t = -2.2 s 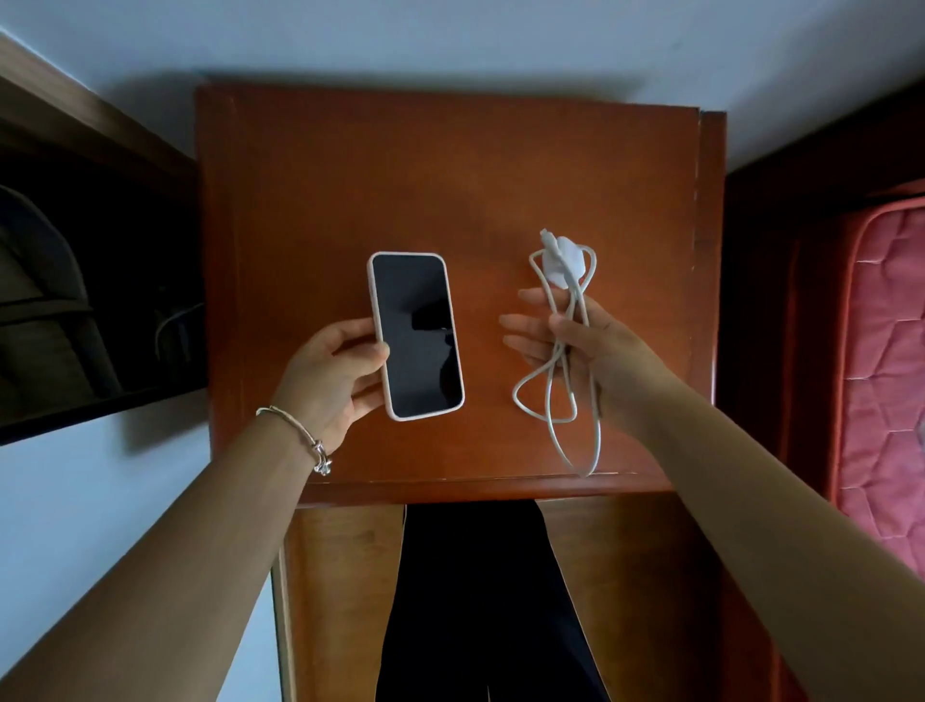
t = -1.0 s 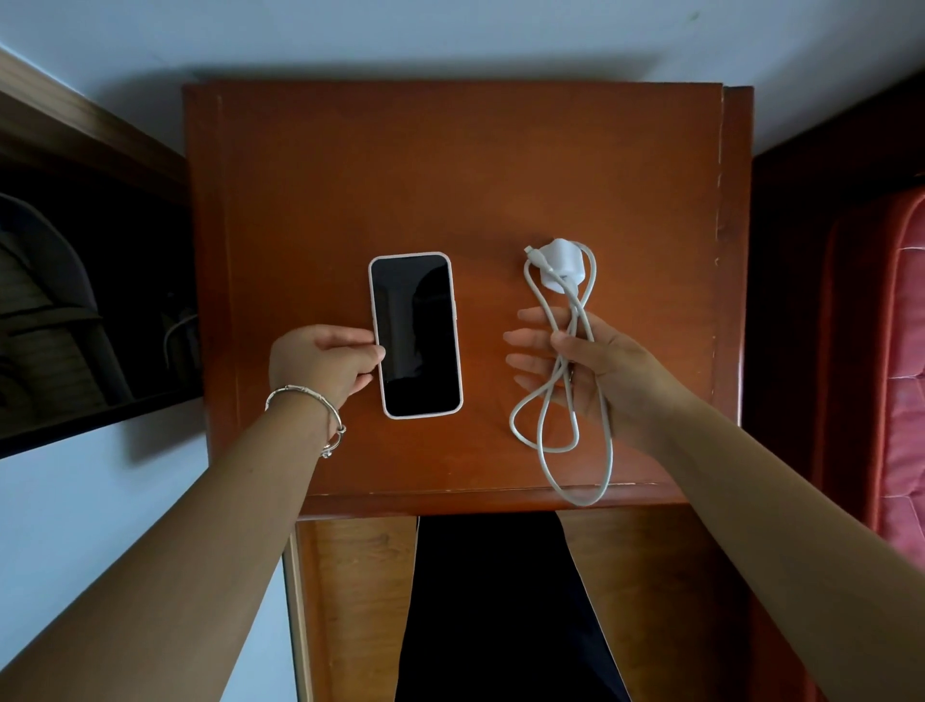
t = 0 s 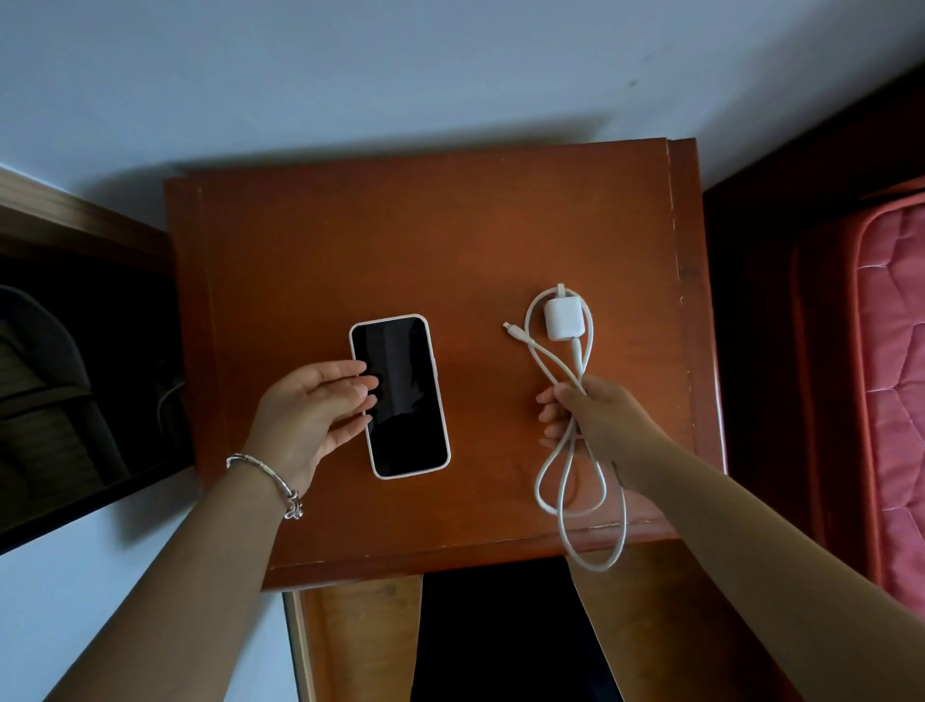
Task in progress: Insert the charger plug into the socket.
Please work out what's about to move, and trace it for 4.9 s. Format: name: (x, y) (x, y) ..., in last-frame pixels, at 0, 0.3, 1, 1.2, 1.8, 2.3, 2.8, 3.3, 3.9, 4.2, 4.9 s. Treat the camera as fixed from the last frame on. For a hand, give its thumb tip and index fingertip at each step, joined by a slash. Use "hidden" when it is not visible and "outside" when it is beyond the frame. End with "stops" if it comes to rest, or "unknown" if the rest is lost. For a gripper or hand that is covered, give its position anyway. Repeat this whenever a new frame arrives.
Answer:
white charger with cable: (569, 398) (553, 374) (556, 365) (557, 362) (556, 354) (572, 344) (528, 354) (550, 371) (571, 363) (519, 310) hidden
left hand: (361, 391)/(364, 368) (355, 406)/(358, 381) (325, 397)/(328, 369) (316, 397)/(318, 370) (329, 393)/(330, 371) (362, 378)/(366, 356) (469, 337)/(473, 323) (337, 370)/(340, 353) (269, 455)/(267, 447) (228, 461)/(226, 455) (85, 522)/(78, 512)
right hand: (555, 386)/(536, 404) (536, 363)/(537, 384) (580, 308)/(588, 315) (558, 299)/(575, 298) (553, 295)/(569, 310) (597, 277)/(571, 289) (544, 288)/(529, 297) (626, 237)/(603, 241) (877, 61)/(789, 73) outside unknown

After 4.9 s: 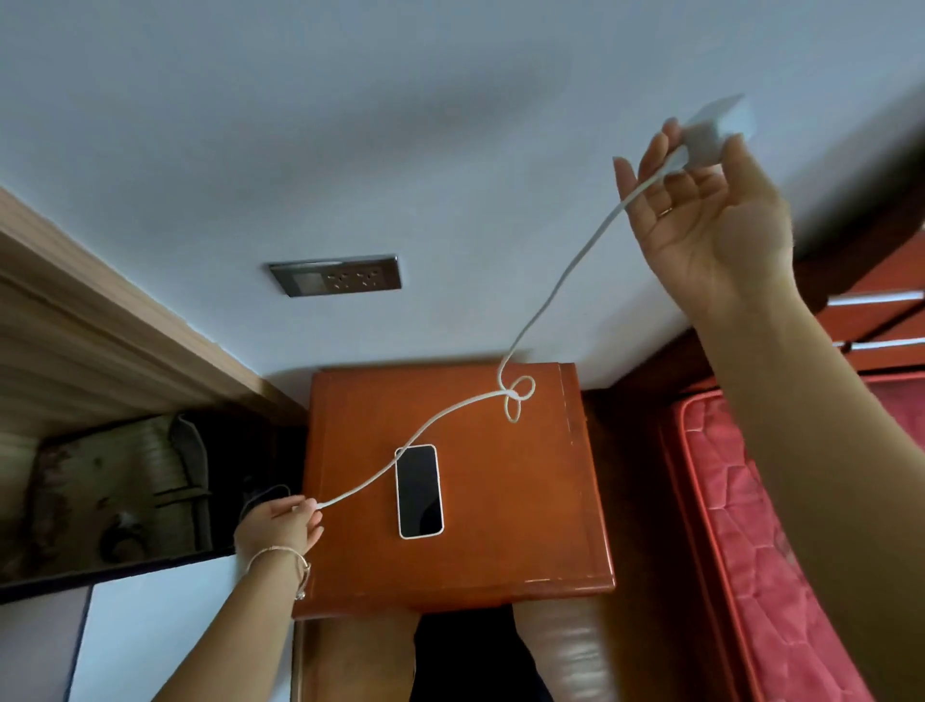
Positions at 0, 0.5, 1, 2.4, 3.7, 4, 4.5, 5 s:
white charger with cable: (509, 379) (521, 324) (486, 342) (467, 387) (494, 393) (498, 390) (475, 356) (382, 366)
left hand: (312, 503)/(309, 500) (370, 474)/(363, 466) (432, 376)/(422, 338) (385, 472)/(394, 456) (365, 473)/(368, 480) (382, 394)/(389, 389) (458, 375)/(482, 378) (367, 395)/(385, 400)
right hand: (719, 136)/(667, 130) (685, 69)/(640, 68) outside/(605, 9) (703, 13)/(654, 32) outside/(646, 28) outside/(588, 32) (549, 44)/(503, 76) (418, 196)/(396, 217)

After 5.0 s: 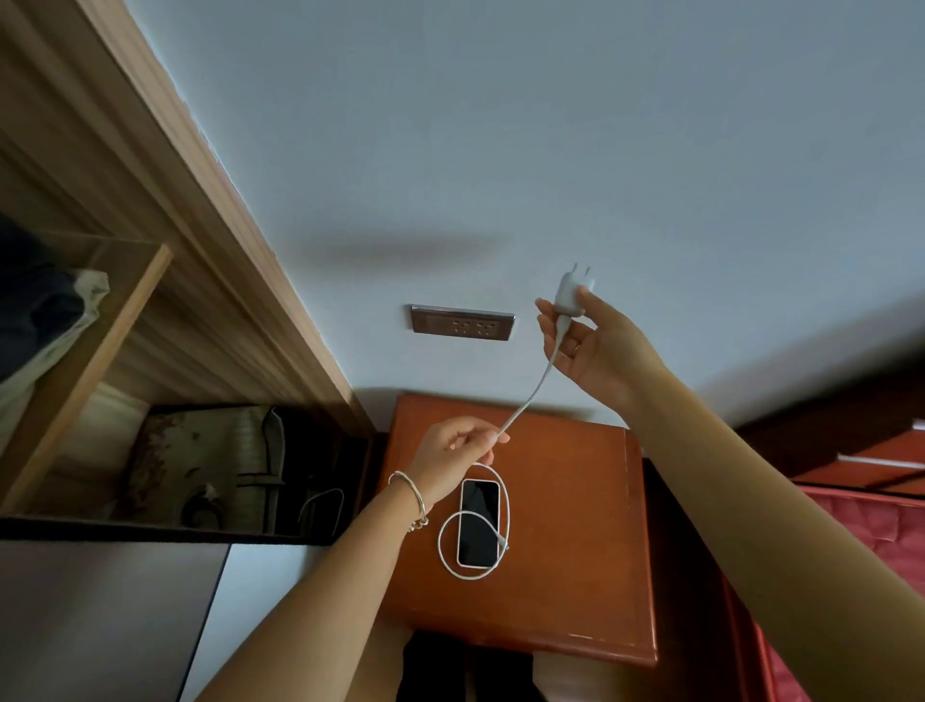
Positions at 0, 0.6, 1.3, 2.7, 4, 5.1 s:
white charger with cable: (517, 414) (470, 436) (458, 435) (455, 426) (455, 399) (448, 418)
left hand: (494, 434)/(505, 441) (449, 452)/(457, 450) (445, 452)/(451, 447) (438, 440)/(444, 438) (436, 403)/(445, 405) (431, 439)/(435, 437)
right hand: (574, 288)/(546, 297) (488, 353)/(483, 364) (486, 343)/(475, 353) (481, 332)/(470, 350) stops

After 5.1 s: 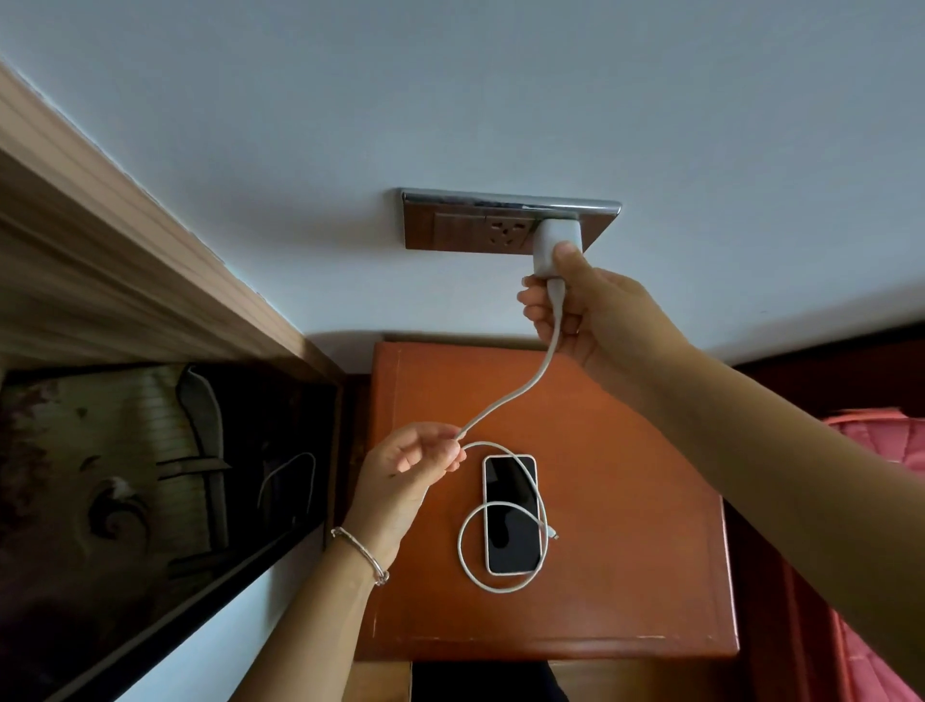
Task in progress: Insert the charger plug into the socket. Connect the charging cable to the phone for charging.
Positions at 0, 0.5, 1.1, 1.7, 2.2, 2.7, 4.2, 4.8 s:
smartphone in white case: (512, 514) (512, 514) (512, 514) (512, 514) (512, 514) (510, 518) (486, 488) (476, 461)
white charger with cable: (488, 410) (480, 424) (434, 471) (452, 465) (466, 448) (464, 452) (544, 464) (551, 498)
left hand: (457, 445)/(462, 437) (460, 479)/(460, 469) (424, 498)/(412, 492) (467, 509)/(471, 496) (476, 498)/(477, 492) (494, 516)/(495, 510) (463, 493)/(456, 484) (454, 471)/(454, 463)
right hand: (553, 243)/(522, 281) (575, 313)/(533, 341) (575, 524)/(559, 514) (546, 527)/(551, 530) (551, 520)/(555, 521) (551, 519)/(555, 519) (590, 473)/(570, 475) (546, 527)/(538, 530)

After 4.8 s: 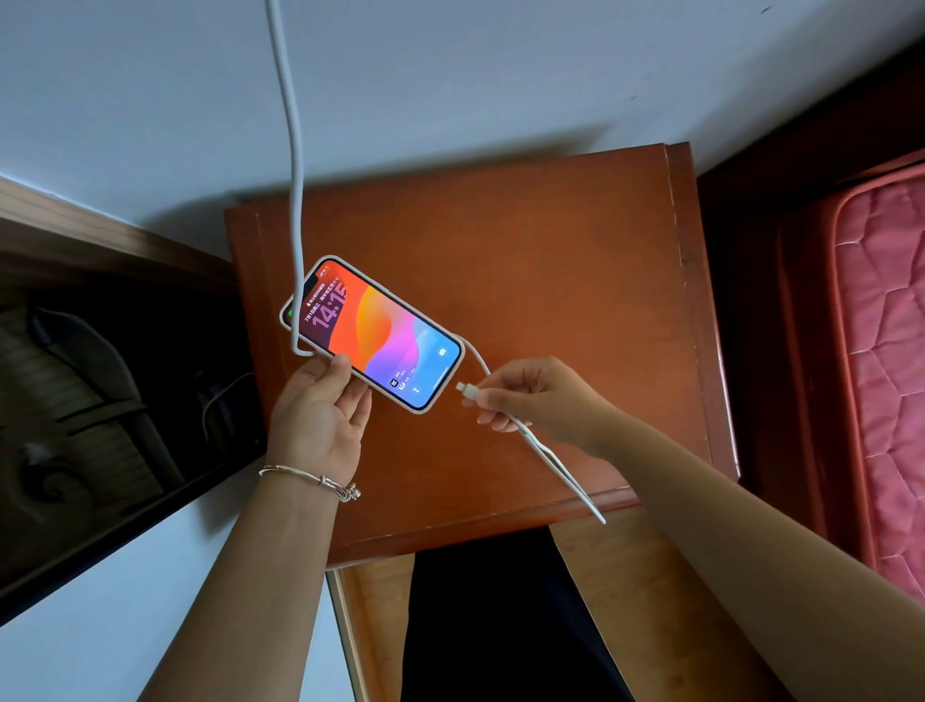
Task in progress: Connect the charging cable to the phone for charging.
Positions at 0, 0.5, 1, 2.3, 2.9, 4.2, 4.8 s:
smartphone in white case: (373, 334) (391, 329) (393, 333) (405, 335) (450, 336) (458, 366) (469, 344)
white charger with cable: (478, 359) (483, 391) (484, 396) (479, 417) (507, 446) (485, 475) (495, 459)
left hand: (343, 353)/(342, 343) (359, 351)/(360, 345) (364, 354)/(364, 348) (374, 352)/(373, 344) (417, 345)/(419, 332) (425, 361)/(433, 341) (434, 340)/(435, 323)
right hand: (475, 395)/(468, 401) (474, 387)/(466, 392) (475, 392)/(469, 396) (469, 411)/(464, 422) (525, 345)/(501, 339) (508, 361)/(499, 353) (519, 338)/(510, 336)

